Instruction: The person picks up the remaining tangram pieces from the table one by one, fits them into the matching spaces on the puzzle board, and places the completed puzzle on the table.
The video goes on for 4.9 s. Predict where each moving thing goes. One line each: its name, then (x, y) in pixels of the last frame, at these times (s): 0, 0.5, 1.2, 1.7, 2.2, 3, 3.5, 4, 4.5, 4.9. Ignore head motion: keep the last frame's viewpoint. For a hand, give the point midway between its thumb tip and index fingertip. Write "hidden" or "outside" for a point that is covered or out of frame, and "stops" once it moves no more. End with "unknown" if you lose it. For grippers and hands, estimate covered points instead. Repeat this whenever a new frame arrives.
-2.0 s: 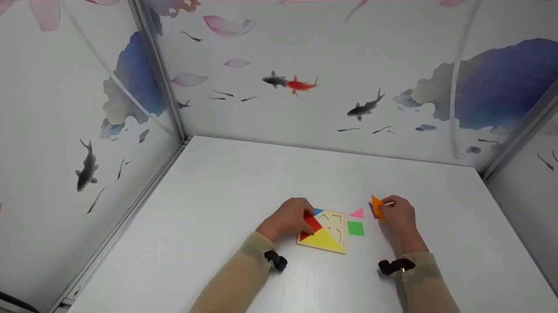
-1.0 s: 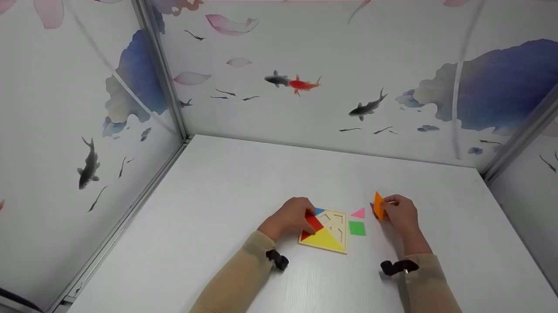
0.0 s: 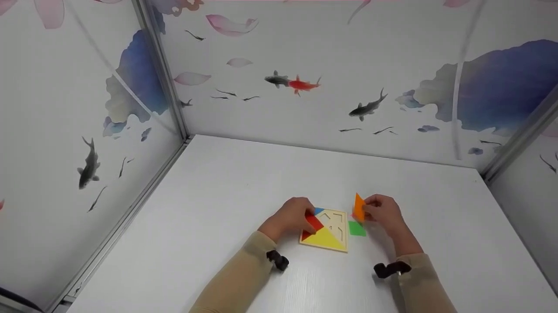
orange parallelogram tangram piece: (359, 209) (351, 211) (346, 214) (344, 216) (343, 218) (340, 221) (339, 223) stops
right hand: (365, 205) (358, 209) (352, 212) (350, 213) (348, 214) (345, 217) (343, 220) stops

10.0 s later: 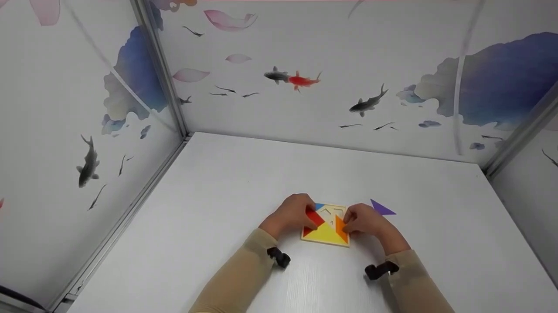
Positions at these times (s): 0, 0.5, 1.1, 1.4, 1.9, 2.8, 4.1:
right hand: (346, 227) (346, 221) (352, 214) (353, 215) (355, 215) (360, 217) (361, 218)

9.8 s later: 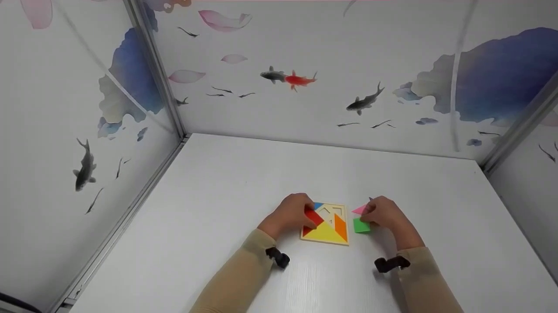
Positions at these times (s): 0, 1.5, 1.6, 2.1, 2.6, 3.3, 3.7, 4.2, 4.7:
green square tangram piece: (362, 225) (357, 214) (356, 212) (350, 209) (347, 208) (344, 209) (341, 208) (339, 205) (336, 205)
right hand: (365, 219) (362, 206) (362, 205) (357, 203) (355, 203) (352, 202) (349, 203) stops

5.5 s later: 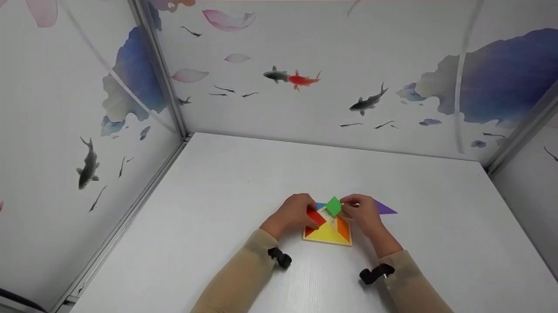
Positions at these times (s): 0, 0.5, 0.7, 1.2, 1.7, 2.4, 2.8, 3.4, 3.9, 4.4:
right hand: (344, 205) (342, 206) (341, 206) (340, 208) (338, 210) stops

